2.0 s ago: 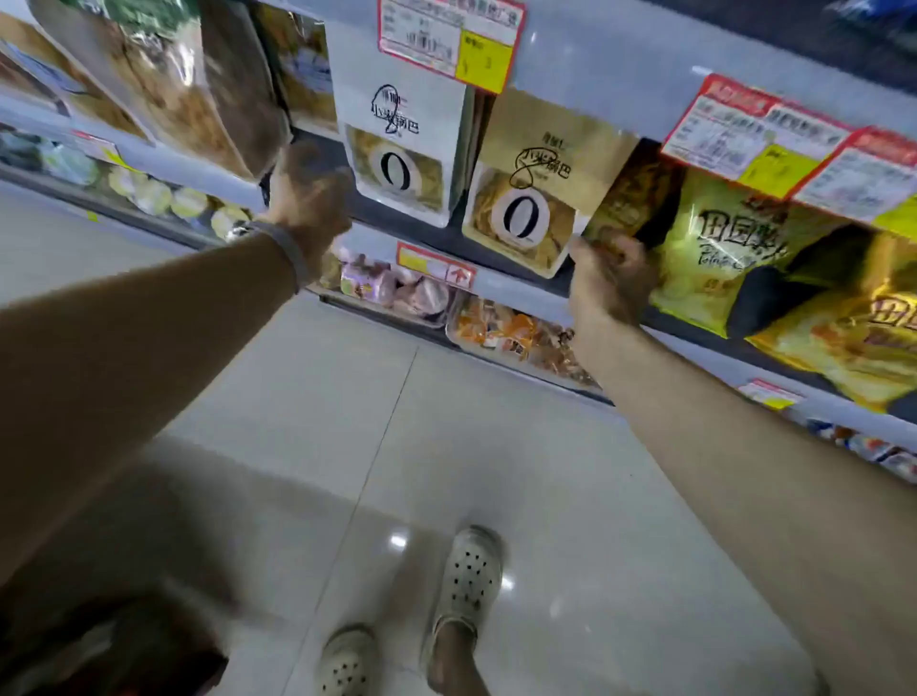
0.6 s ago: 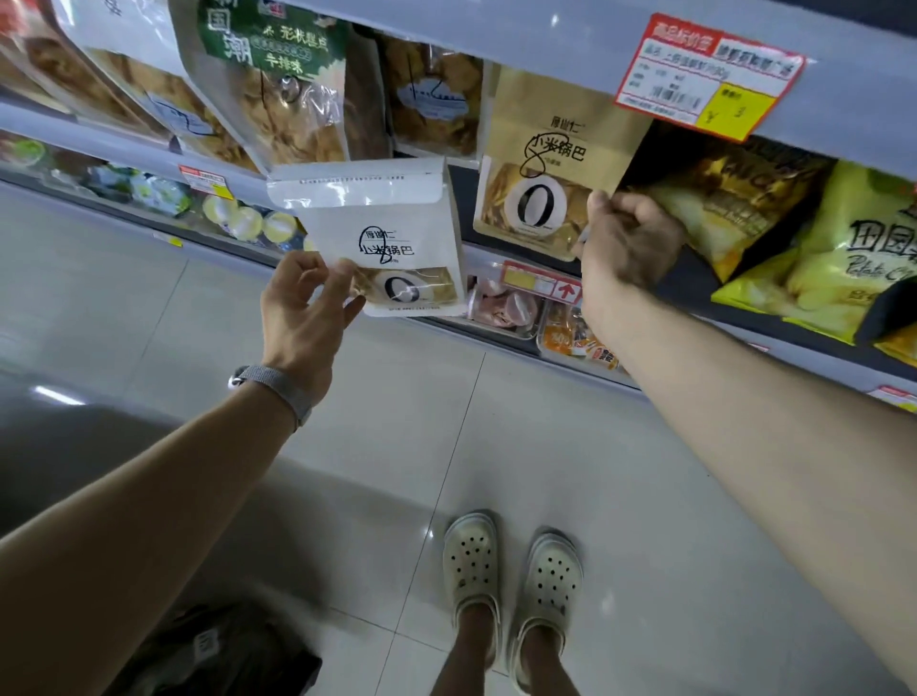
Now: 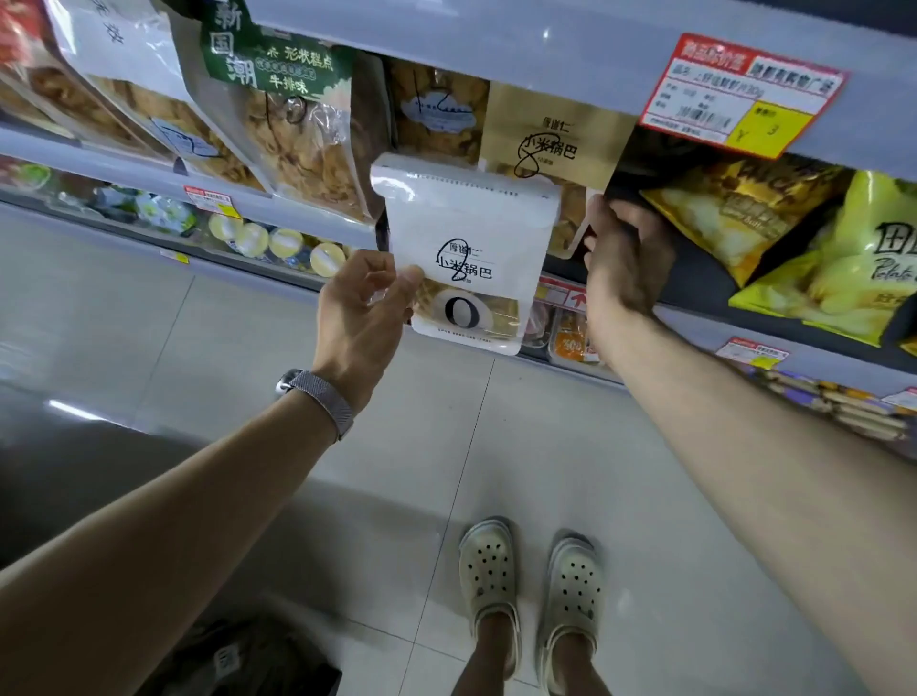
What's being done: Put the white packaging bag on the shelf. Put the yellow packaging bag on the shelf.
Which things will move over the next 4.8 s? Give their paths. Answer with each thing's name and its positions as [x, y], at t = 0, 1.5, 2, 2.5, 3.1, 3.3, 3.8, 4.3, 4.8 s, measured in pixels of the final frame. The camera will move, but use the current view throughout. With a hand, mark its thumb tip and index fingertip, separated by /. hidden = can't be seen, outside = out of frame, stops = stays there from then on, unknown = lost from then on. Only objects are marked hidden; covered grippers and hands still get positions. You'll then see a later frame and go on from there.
white snack pouch: [466, 258] [684, 203] [676, 201] [655, 201] [624, 203] stops
tan snack pouch: [556, 155] [532, 176] stops
yellow-green potato chip bag: [860, 261] [860, 261] [860, 261] [860, 261] [860, 261] [860, 261] [881, 248] [891, 269] [785, 294]
left hand: [416, 267]/[406, 282] [659, 207]/[642, 216] [618, 257]/[622, 219] [606, 285]/[599, 241] [774, 403]/[758, 353] [829, 369]/[785, 317] outside/[840, 251] outside/[844, 280] [822, 346]/[745, 301]
right hand: [593, 196]/[596, 202] [752, 241]/[744, 235] [699, 265]/[716, 228] [671, 263]/[704, 224] outside outside outside outside outside

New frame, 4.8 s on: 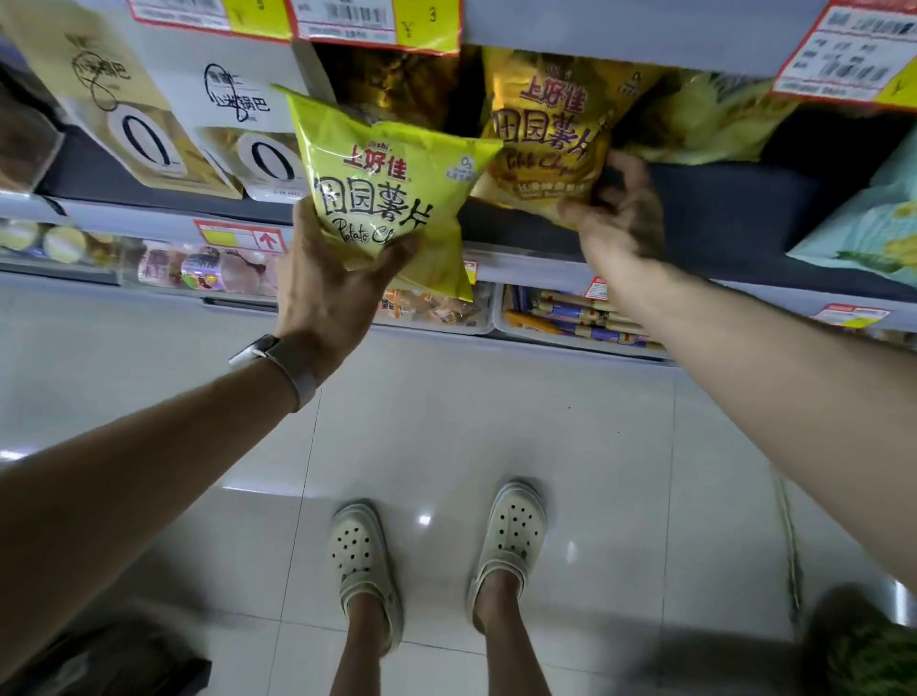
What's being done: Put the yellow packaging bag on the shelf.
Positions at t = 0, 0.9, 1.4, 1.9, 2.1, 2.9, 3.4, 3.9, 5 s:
yellow-green potato chip bag: [387, 194] [688, 175] [730, 162] [701, 172] [679, 199] stops
golden potato chip bag: [552, 132] [527, 160] stops
left hand: [410, 240]/[345, 208] [718, 227]/[625, 198] [716, 225]/[661, 177] [685, 239]/[642, 200] [650, 256]/[625, 216] outside outside outside unknown
right hand: [556, 207]/[592, 158] [712, 300]/[764, 249] [722, 231]/[769, 187] [709, 248]/[750, 204] [714, 264]/[745, 230] outside outside outside unknown

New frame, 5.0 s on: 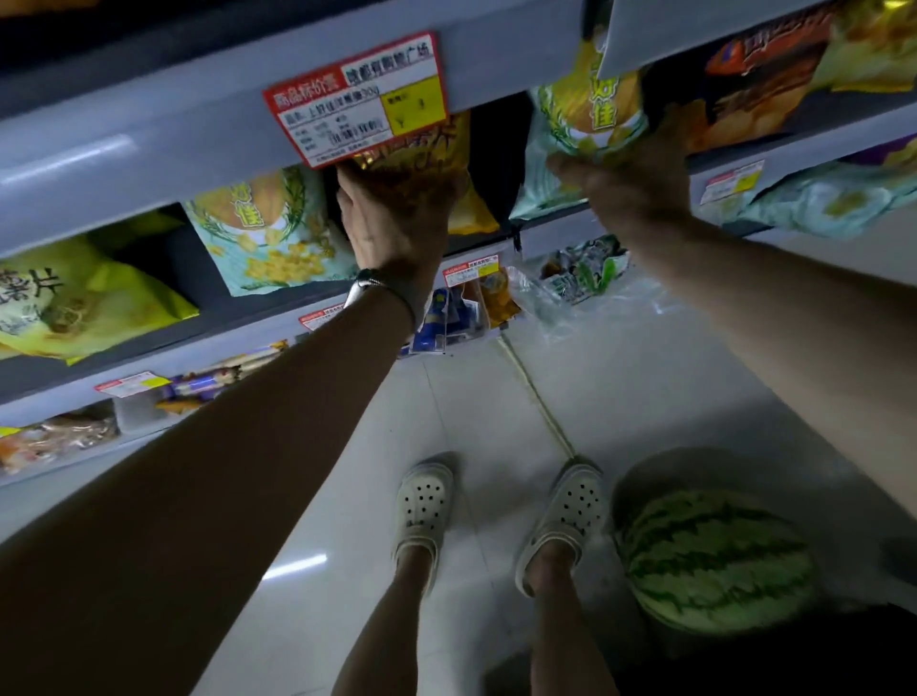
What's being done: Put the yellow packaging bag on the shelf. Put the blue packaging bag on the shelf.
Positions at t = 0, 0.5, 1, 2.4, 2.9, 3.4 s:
golden potato chip bag: hidden hidden [370, 218] [580, 126] [563, 132] [561, 134]
light blue snack bag: hidden hidden [554, 139] [400, 189] stops

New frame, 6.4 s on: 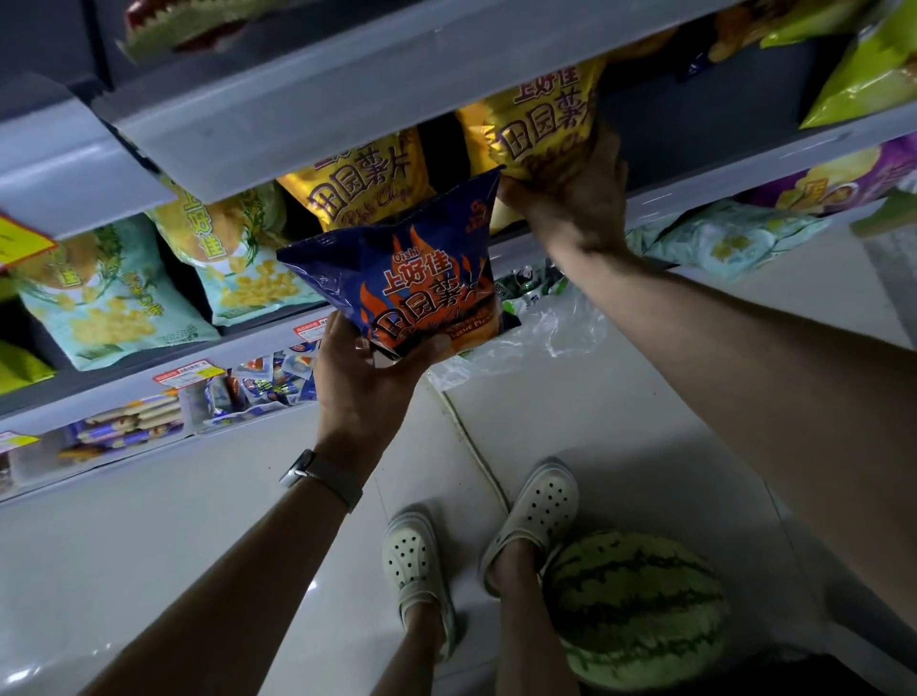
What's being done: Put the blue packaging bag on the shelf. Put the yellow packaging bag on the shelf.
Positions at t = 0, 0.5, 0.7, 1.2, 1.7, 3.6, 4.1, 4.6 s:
dark blue and orange chip bag: [413, 276] [643, 181] [738, 91] [729, 52] [711, 75] stops
golden potato chip bag: [533, 132] [507, 162] stops
yellow-green potato chip bag: [867, 72] [867, 72] [867, 72] [867, 72] [867, 72] hidden hidden [773, 124]
left hand: [446, 336]/[391, 297] [668, 250]/[616, 195] [750, 173]/[671, 116] [739, 104]/[652, 57] [702, 145]/[651, 105] unknown
right hand: [495, 178]/[584, 122] [750, 168]/[721, 170] [811, 152]/[772, 164] [785, 97]/[757, 101] [753, 120]/[731, 120] unknown

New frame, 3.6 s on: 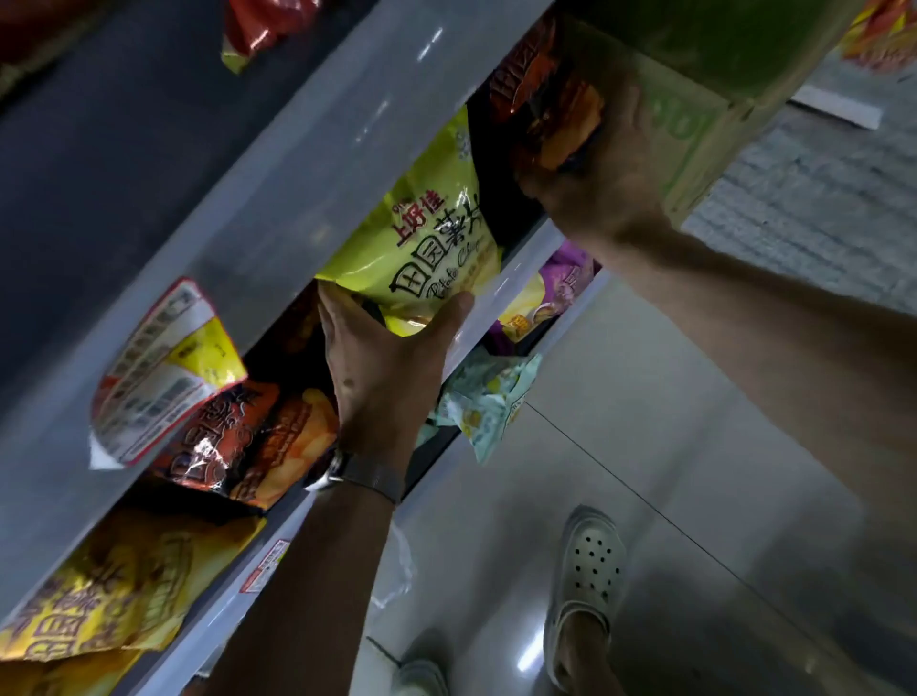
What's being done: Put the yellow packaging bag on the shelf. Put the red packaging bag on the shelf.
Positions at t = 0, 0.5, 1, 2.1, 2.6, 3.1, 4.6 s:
yellow-green potato chip bag: hidden hidden [389, 364] [609, 191] [523, 67] [516, 90] [549, 148]
dark blue and orange chip bag: hidden hidden [482, 182] [412, 284] stops

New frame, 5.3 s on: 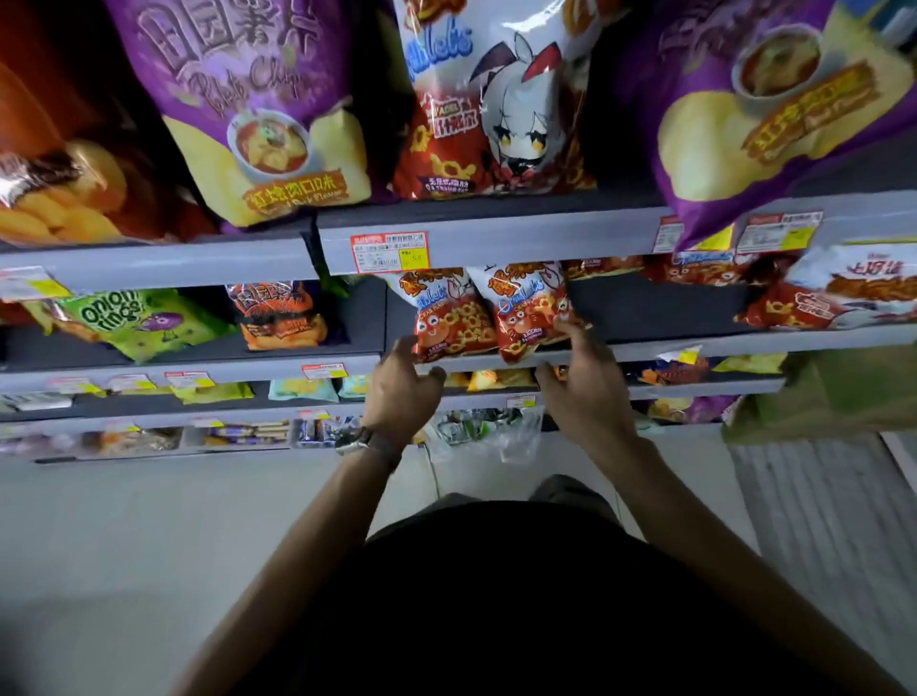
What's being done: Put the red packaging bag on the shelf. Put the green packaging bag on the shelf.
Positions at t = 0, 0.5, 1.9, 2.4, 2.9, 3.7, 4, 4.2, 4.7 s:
red and white snack bag: [446, 310] [443, 310] [498, 299] [587, 295] [605, 292] [601, 299] stops
red and white snack bag: [527, 306] [524, 304] [665, 312] [730, 291] [729, 292] [714, 292] [714, 292] [714, 292] hidden
left hand: [436, 372]/[423, 347] [453, 325]/[412, 331] [495, 343]/[471, 293] [574, 332]/[550, 281] [605, 323]/[573, 278] [511, 400]/[502, 381] [369, 469]/[374, 448] [320, 492]/[324, 464] [205, 474]/[206, 453]
right hand: [539, 362]/[558, 328] [522, 309]/[574, 282] [634, 349]/[683, 346] [697, 312]/[748, 304] [703, 311]/[745, 302] [586, 412]/[603, 411] [422, 461]/[451, 440] [351, 486]/[377, 455] [234, 455]/[262, 435]

